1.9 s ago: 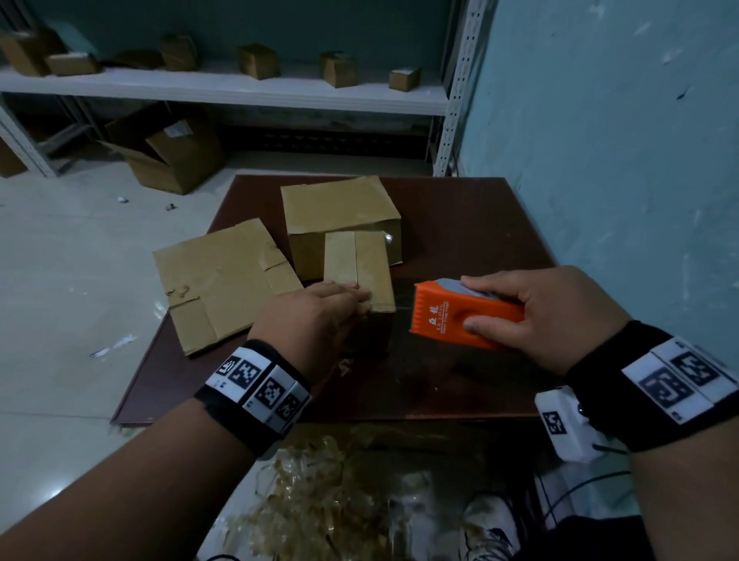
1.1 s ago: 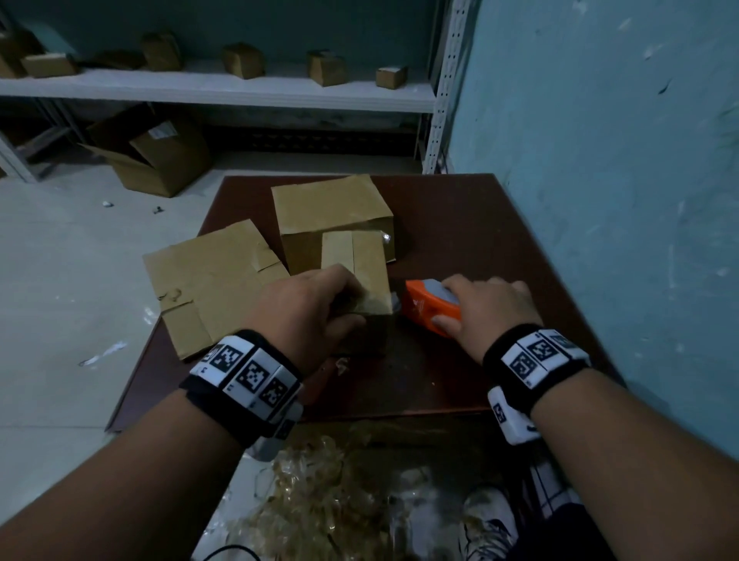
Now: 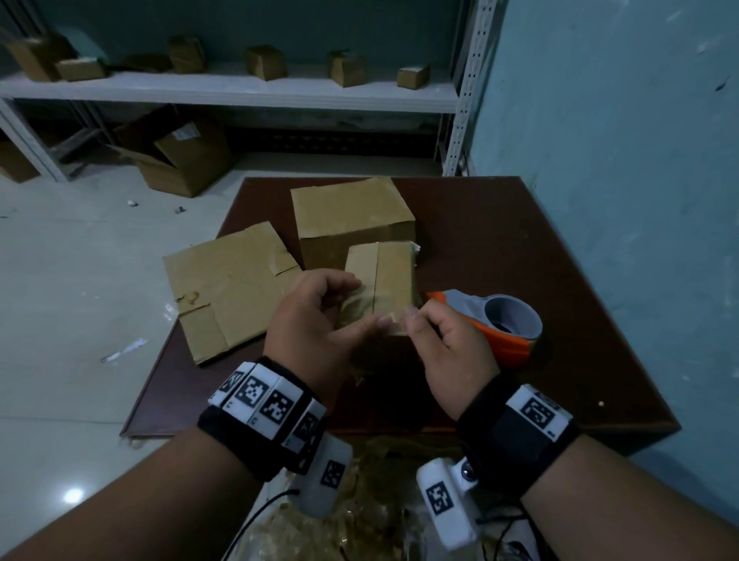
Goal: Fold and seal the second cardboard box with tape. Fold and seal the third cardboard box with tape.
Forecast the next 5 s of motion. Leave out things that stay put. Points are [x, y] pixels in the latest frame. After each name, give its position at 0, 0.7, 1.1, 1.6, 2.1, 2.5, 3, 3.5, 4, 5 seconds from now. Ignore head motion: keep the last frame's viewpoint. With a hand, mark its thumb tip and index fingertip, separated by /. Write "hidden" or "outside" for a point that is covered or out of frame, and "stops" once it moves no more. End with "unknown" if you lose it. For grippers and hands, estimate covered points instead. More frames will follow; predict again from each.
small cardboard box: [380, 291] [376, 301] [380, 300] [379, 298] [380, 299] [379, 296] [382, 280] [380, 256] [496, 173] [592, 234]
left hand: [385, 322]/[354, 284] [325, 299]/[341, 291] unknown
right hand: [407, 306]/[407, 338] [418, 304]/[400, 330] [420, 304]/[405, 324] [396, 333]/[402, 284] [383, 343]/[388, 293] [388, 328]/[391, 285] [392, 302]/[414, 266] [434, 279]/[436, 239] [592, 194]/[582, 185] [586, 259]/[574, 268]

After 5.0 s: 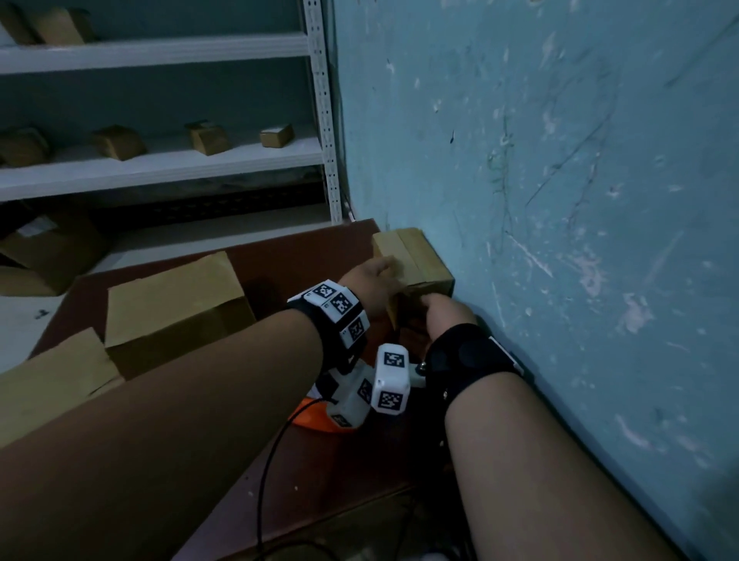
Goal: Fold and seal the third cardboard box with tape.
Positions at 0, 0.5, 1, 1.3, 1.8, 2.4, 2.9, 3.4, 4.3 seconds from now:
small cardboard box: [413, 272] [377, 284] stops
larger cardboard box: [176, 312] [176, 312] [176, 312] [176, 312] [157, 284] [94, 474] [94, 488] [65, 504] [64, 497]
left hand: [400, 285]/[391, 259] [162, 256]/[164, 264] [39, 335]/[45, 345] [107, 329]/[114, 343] [133, 356]/[118, 366] outside outside outside outside
right hand: [411, 298]/[405, 307] [286, 289]/[283, 302] [197, 280]/[224, 289] [216, 273]/[223, 298] [169, 278]/[264, 267] [146, 506]/[178, 348] [149, 510]/[161, 410] [149, 419]/[142, 387] [120, 460]/[116, 386]

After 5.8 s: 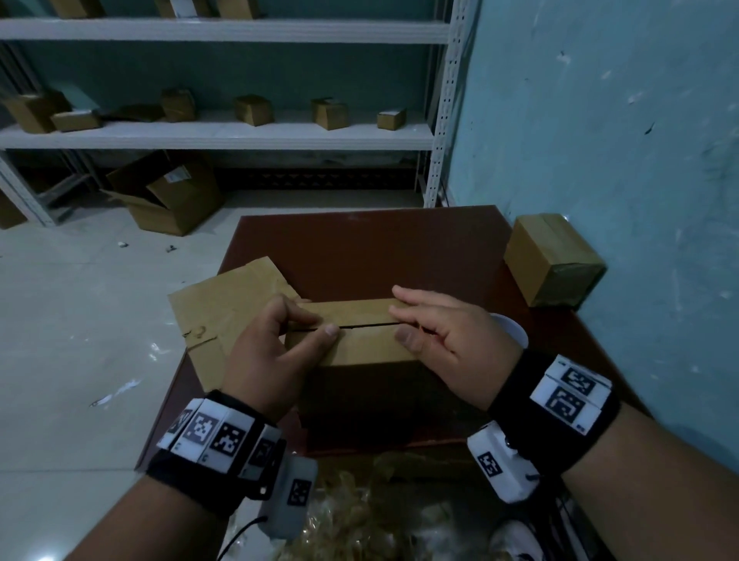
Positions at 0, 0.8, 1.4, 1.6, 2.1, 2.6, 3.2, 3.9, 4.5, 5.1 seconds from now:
orange tape dispenser: [512, 331] [457, 282] [379, 300] [372, 302] [339, 315] [334, 315] [356, 315] [494, 330] [511, 340] [508, 337]
larger cardboard box: [360, 361] [365, 368] [355, 378] [355, 378] [348, 383] [343, 387] [360, 385] [381, 369] [382, 366] [391, 361]
left hand: [331, 327]/[313, 326] [339, 336]/[323, 340] [310, 297]/[330, 312] [300, 298]/[314, 311] [287, 335]/[295, 348] [322, 345]/[321, 340] [354, 360]/[339, 321] [364, 359]/[331, 310] [375, 360]/[308, 285] [450, 390]/[428, 301]
right hand: [403, 324]/[387, 311] [447, 243]/[449, 250] [363, 259]/[384, 279] [359, 263]/[380, 282] [323, 273]/[347, 290] [318, 269]/[343, 288] [336, 271]/[363, 288] [476, 295]/[494, 307] [484, 306]/[498, 316] [485, 304]/[498, 312]

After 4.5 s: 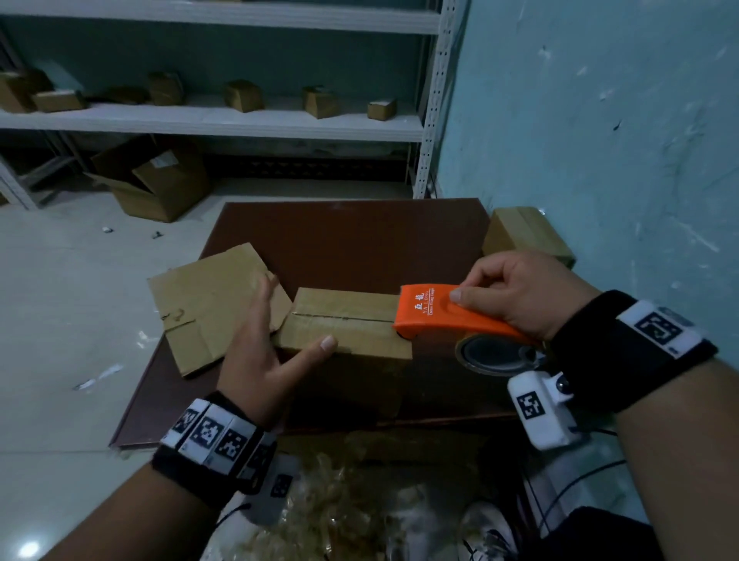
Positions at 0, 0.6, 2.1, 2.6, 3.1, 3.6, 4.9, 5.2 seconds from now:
orange tape dispenser: [468, 324] [471, 324] [429, 321] [453, 325] stops
larger cardboard box: [346, 347] [358, 344] [342, 350] [345, 347] [333, 343] [334, 342] [331, 347] [332, 350]
left hand: [338, 341]/[279, 269] [411, 371]/[395, 287] [298, 304]/[273, 274] [299, 299]/[296, 286] [279, 290]/[284, 281] [279, 296]/[286, 288] [307, 297]/[303, 294] [303, 279]/[300, 296]
right hand: [446, 292]/[460, 302] [447, 291]/[460, 298] [424, 314]/[442, 304] [425, 277]/[394, 333] [410, 288]/[388, 331] [397, 306]/[381, 319] [368, 297]/[390, 265] [359, 292]/[378, 273]

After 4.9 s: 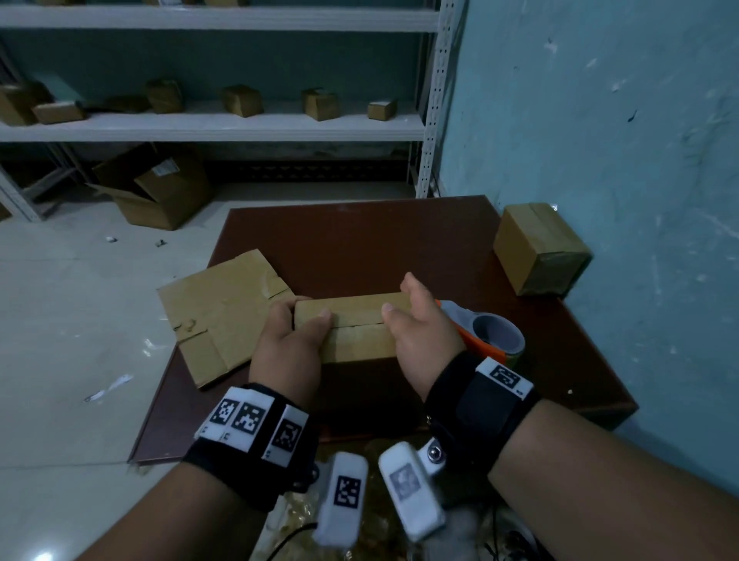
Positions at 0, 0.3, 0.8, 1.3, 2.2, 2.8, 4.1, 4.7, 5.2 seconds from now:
orange tape dispenser: [485, 332] [485, 332] [485, 332] [458, 326] [454, 340] [468, 341] [470, 288] [480, 279] [435, 323]
larger cardboard box: [352, 353] [354, 357] [361, 353] [355, 340] [352, 330] [352, 330] [357, 301] stops
left hand: [325, 302]/[321, 300] [325, 285]/[318, 302] [280, 315]/[281, 292] [363, 303]/[334, 275] [366, 318]/[360, 277] [335, 352]/[324, 361] [362, 320]/[368, 302] [368, 324]/[371, 318] [362, 310]/[361, 300]
right hand: [387, 300]/[407, 267] [379, 297]/[395, 276] [415, 282]/[390, 284] [446, 353]/[467, 314] [455, 358]/[423, 289] [456, 345]/[439, 284] [461, 302]/[463, 257] [458, 279]/[491, 268] [435, 325]/[448, 309]

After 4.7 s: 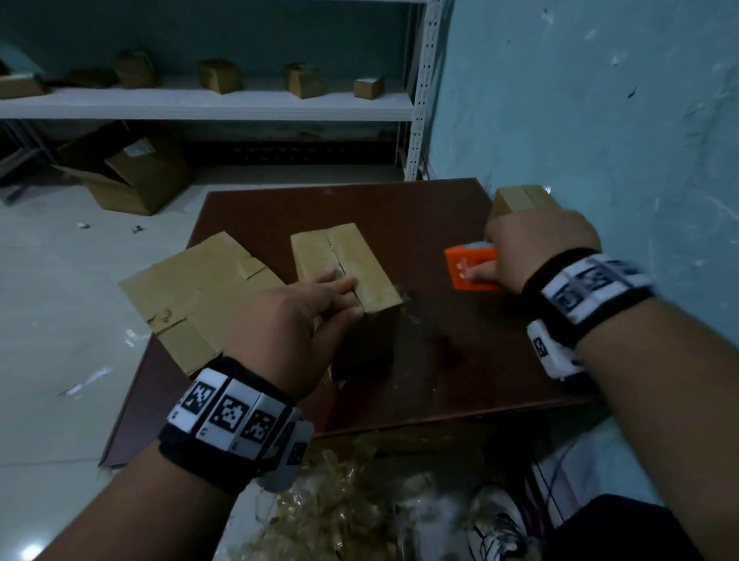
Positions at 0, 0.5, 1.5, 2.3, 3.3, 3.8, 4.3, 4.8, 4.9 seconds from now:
orange tape dispenser: [476, 266] [427, 312] [470, 316] [470, 316] [470, 316] [470, 316] [433, 312] [454, 277] [468, 258]
larger cardboard box: [349, 295] [349, 293] [364, 291] [360, 293] [355, 297] [341, 292] [351, 307] [360, 301] [362, 299]
left hand: [356, 316]/[359, 309] [349, 301]/[348, 290] [360, 317]/[358, 282] [350, 316]/[350, 272] [335, 309]/[327, 255] [325, 281]/[328, 265] [327, 322]/[349, 276] [420, 324]/[353, 294] [412, 323]/[362, 292]
right hand: [451, 266]/[486, 254] [427, 314]/[441, 297] [390, 291]/[398, 255] [399, 274]/[386, 263] [394, 286]/[379, 289] [378, 283]/[368, 280] [421, 315]/[441, 277] [444, 299]/[448, 246] [456, 288]/[459, 221]

